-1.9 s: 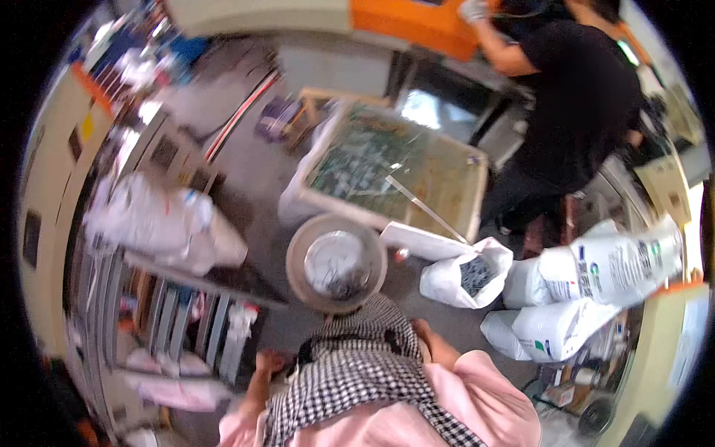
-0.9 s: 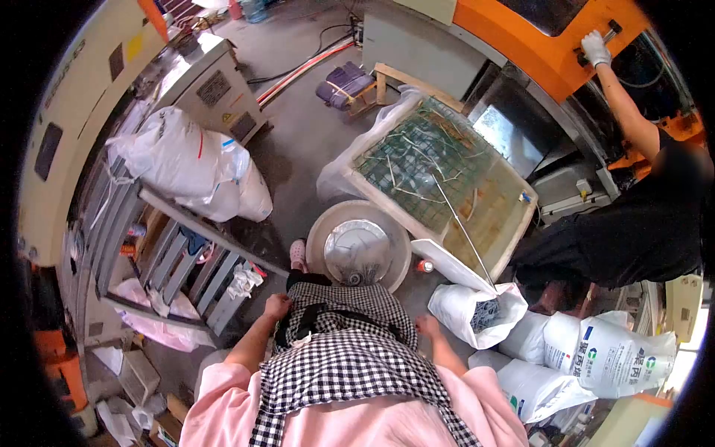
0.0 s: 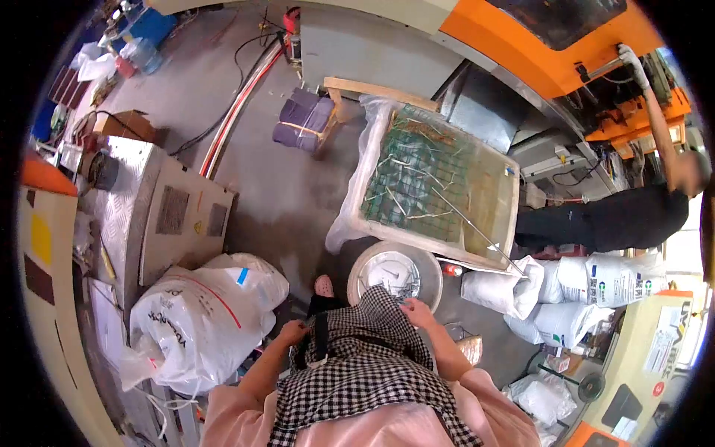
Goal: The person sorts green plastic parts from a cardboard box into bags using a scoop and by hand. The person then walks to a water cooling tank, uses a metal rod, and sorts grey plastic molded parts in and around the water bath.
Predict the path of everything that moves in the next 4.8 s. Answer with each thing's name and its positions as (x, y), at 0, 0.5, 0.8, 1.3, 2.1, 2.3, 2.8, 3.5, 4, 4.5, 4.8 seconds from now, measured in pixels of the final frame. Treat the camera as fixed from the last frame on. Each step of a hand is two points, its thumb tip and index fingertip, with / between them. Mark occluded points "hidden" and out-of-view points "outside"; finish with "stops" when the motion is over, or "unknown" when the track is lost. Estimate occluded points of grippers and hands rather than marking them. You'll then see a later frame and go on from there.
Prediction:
left hand: (310, 330)/(302, 331) (295, 308)/(288, 308) (297, 292)/(291, 291) (308, 271)/(304, 268) (260, 153)/(259, 151) (270, 148)/(268, 147) (298, 113)/(294, 114) (341, 104)/(333, 105) (339, 101)/(332, 101) (332, 104)/(327, 103) (333, 103)/(329, 103)
right hand: (400, 306)/(404, 301) (378, 314)/(386, 303) (384, 308)/(390, 299) (384, 289)/(386, 287) (337, 180)/(345, 181) (347, 183)/(349, 183) (342, 173)/(346, 177) (376, 166)/(377, 169) stops

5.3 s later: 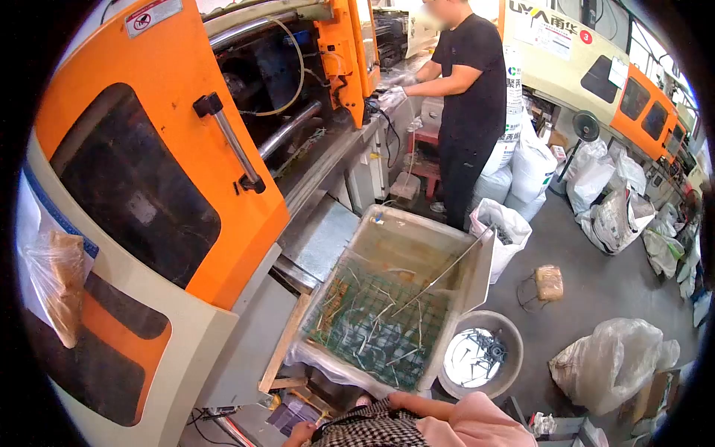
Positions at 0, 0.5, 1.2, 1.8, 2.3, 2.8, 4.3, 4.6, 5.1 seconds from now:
wooden stool with purple cushion: (293, 416) (293, 416) (293, 416) (293, 416) (293, 416) (293, 416) (293, 416) (293, 416) (316, 416)
left hand: (313, 426)/(310, 427) (320, 427)/(317, 429) (328, 433)/(322, 433) (328, 443)/(328, 439) (337, 432)/(333, 429) (346, 428)/(341, 425) (312, 398)/(303, 396) (318, 373)/(315, 377) unknown
right hand: (382, 408)/(384, 402) (384, 410)/(385, 402) (385, 438)/(396, 432) outside (393, 444)/(402, 442) (399, 434)/(400, 431) (352, 444)/(351, 446) outside (332, 424)/(337, 417)

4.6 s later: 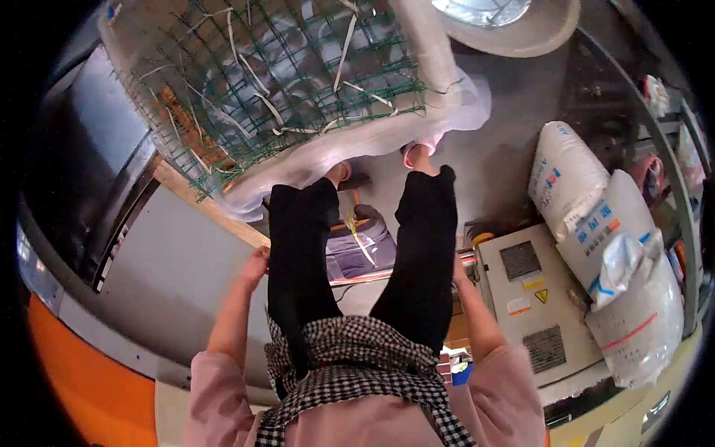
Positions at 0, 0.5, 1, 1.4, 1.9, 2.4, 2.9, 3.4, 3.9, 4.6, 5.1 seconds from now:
white mesh net: (357, 145) (357, 145) (357, 145) (357, 145) (357, 145) (357, 145) (357, 145) (334, 108) (332, 80) (307, 85) (300, 90)
green wire grid: (274, 78) (274, 78) (274, 78) (274, 78) (274, 78) (274, 78) (274, 78) (274, 78) (274, 78) (230, 85) (224, 92)
wooden stool with purple cushion: (360, 244) (349, 235) (375, 214) stops
right hand: (437, 251)/(436, 252) (373, 232)/(369, 215) (418, 207)/(418, 200) (485, 126)/(485, 127) (490, 46)/(486, 42) (497, 88)/(488, 86) (464, 118)/(449, 115) (443, 105)/(443, 97) (417, 91)/(424, 67) (328, 126)/(302, 130) (336, 123)/(323, 119)

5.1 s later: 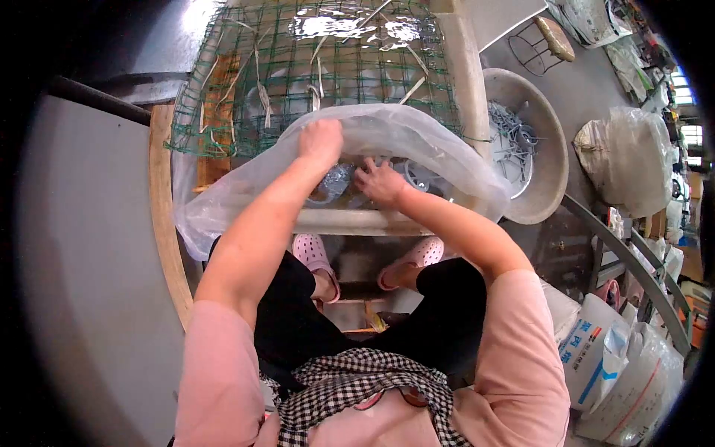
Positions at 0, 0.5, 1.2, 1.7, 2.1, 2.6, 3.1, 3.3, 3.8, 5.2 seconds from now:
white mesh net: (369, 129) (375, 124) (368, 143) (368, 143) (368, 143) (368, 143) (368, 143) (368, 143) (368, 143) (439, 156)
bunch of grey molded plastic parts: (416, 177) (395, 184) (409, 177) (422, 172) (446, 155) (476, 131) (439, 117) (404, 108) (403, 113) (548, 180)
pair of grey molded plastic parts: (331, 184) (331, 184) (352, 187) (358, 172) (367, 134) (366, 94) (356, 85) (329, 89) (327, 88) (527, 167)
left hand: (336, 133)/(333, 133) (341, 138)/(334, 133) (336, 210)/(329, 192) (331, 169)/(326, 167) (329, 126)/(327, 140) (326, 93)/(323, 118) (355, 110)/(349, 120) (336, 122)/(325, 119) (333, 114)/(320, 116) (368, 182)/(358, 177)
right hand: (369, 188)/(357, 177) (402, 187)/(383, 168) (400, 174)/(404, 144) (415, 158)/(412, 136) (452, 123)/(440, 125) (491, 99)/(469, 99) (422, 107)/(449, 86) (394, 127)/(409, 109) (388, 121)/(419, 91) (447, 201)/(441, 196)

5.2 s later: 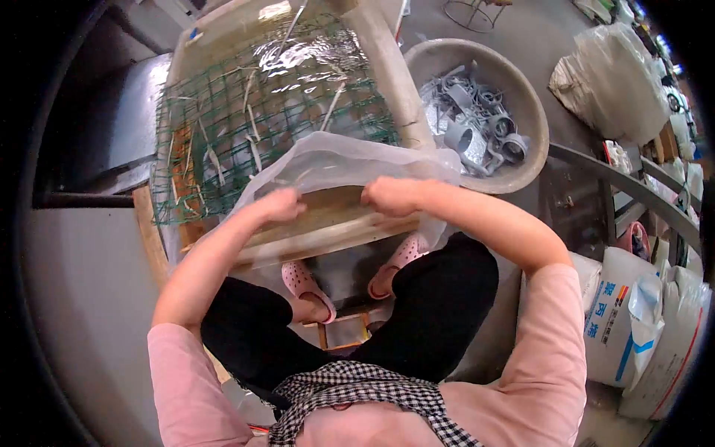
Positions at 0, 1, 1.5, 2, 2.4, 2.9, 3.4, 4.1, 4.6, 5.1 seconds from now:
white mesh net: (341, 162) (221, 190) stops
grey plastic ring with handle: hidden hidden (324, 201) (302, 208) (283, 204) (256, 193) (249, 185) (234, 174) (234, 167) (251, 128)
grey plastic cup with spout: hidden hidden hidden hidden hidden (336, 195) (316, 173) (349, 117) (382, 96) (469, 87)
left hand: (304, 206)/(297, 204) (289, 225)/(268, 196) (295, 213)/(272, 190) (285, 205)/(281, 205) (257, 203)/(262, 212) (231, 192)/(237, 204) (229, 187)/(233, 198) (213, 177)/(214, 189) (209, 173)/(210, 183) (221, 145)/(226, 151)
right hand: (379, 201)/(375, 196) (351, 178)/(349, 167) (326, 194)/(333, 185) (321, 208)/(307, 190) (347, 194)/(343, 181) (348, 200)/(336, 193) (322, 162)/(325, 147) (377, 99)/(366, 97) (416, 91)/(403, 87) (489, 89)/(486, 90)

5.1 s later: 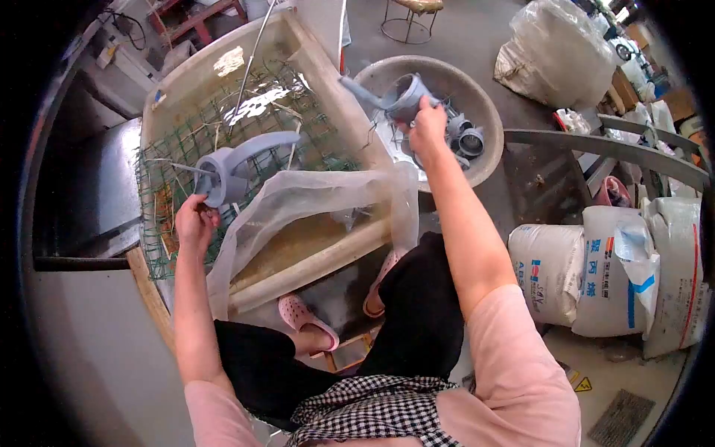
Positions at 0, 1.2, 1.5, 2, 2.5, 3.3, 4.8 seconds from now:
white mesh net: (313, 196) (257, 230) (254, 233) (242, 234) (239, 233) (236, 221) (273, 197)
green wire grid: (240, 151) (240, 151) (240, 151) (221, 165) (217, 172) (217, 168) (212, 171)
grey plastic cup with spout: (407, 98) (443, 156) (443, 156) hidden hidden hidden hidden
grey molded plastic parts with handles: hidden hidden hidden hidden hidden (246, 260) (327, 105)
left hand: (200, 196)/(206, 200) (225, 295)/(226, 292) (236, 292)/(228, 282) (225, 262)/(218, 260) (219, 253)/(215, 251) (235, 245)/(241, 245) (229, 227)/(240, 228)
right hand: (423, 96)/(422, 97) (264, 250)/(247, 240) (230, 258)/(204, 259) (213, 252)/(204, 249) (208, 252)/(200, 250) (212, 231)/(198, 227) (337, 113)/(334, 111)

